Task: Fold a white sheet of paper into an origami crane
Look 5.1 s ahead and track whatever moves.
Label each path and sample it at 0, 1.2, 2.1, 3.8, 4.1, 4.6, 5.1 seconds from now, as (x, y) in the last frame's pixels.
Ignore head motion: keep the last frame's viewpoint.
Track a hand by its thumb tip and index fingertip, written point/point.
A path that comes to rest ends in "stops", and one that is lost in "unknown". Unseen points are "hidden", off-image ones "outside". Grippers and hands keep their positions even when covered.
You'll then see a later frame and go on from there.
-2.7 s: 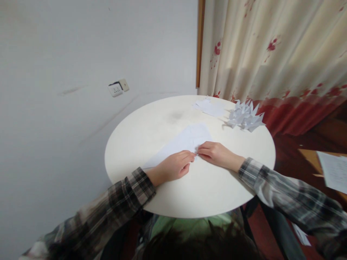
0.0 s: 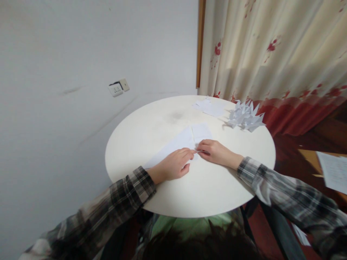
large white paper sheet: (179, 144) (179, 144) (178, 145) (179, 143) (179, 144) (180, 164) (182, 170)
narrow white paper strip: (203, 135) (204, 135) (203, 134) hidden (196, 109) stops
left hand: (187, 165)/(194, 162) (187, 166)/(193, 161) (188, 167)/(195, 160) (191, 162)/(188, 147) (184, 151)/(184, 154) (185, 141)/(181, 147) (190, 146)/(188, 152)

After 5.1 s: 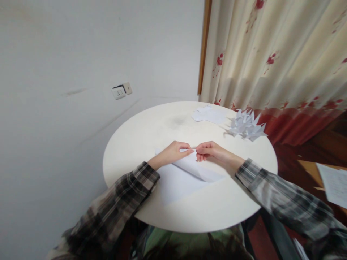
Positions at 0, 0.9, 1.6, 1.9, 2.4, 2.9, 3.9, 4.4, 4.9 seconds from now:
large white paper sheet: (185, 175) (185, 178) (186, 181) stops
left hand: (193, 151)/(192, 157) (194, 151)/(192, 155) (197, 159)/(192, 164) (197, 159)/(191, 165) (197, 158)/(192, 165) (196, 158)/(188, 164) stops
right hand: (197, 151)/(197, 155) (197, 154)/(198, 156) (199, 159)/(201, 162) (198, 159)/(202, 163) (200, 161)/(202, 164) (197, 160)/(204, 162) (196, 158)/(200, 162) (198, 160)/(202, 163) (199, 162)/(202, 163)

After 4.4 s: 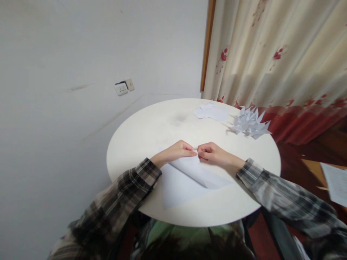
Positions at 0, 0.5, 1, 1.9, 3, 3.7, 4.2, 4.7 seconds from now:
right hand: (200, 157)/(203, 159) (201, 159)/(204, 160) (201, 159)/(206, 160) (202, 158)/(207, 160) (198, 158)/(203, 161) (211, 133)/(212, 133) (201, 157)/(206, 163) (201, 161)/(205, 165)

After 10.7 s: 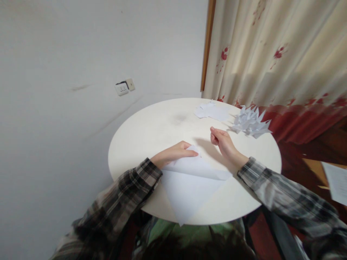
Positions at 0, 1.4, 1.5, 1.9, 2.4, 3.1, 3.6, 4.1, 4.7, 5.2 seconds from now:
left hand: (198, 156)/(198, 159) (200, 154)/(197, 160) (200, 156)/(195, 162) (199, 157)/(195, 162) (199, 158)/(192, 162) (197, 153)/(190, 157) (199, 151)/(193, 156) (199, 152)/(198, 157) (199, 152)/(196, 158) (200, 156)/(197, 162)
right hand: (211, 128)/(214, 141) (201, 152)/(205, 159) (201, 155)/(206, 161) (202, 156)/(207, 161) (203, 160)/(210, 160) (199, 154)/(207, 157) (200, 149)/(205, 154) (202, 138)/(208, 149) (205, 136)/(207, 130) (201, 154)/(206, 160)

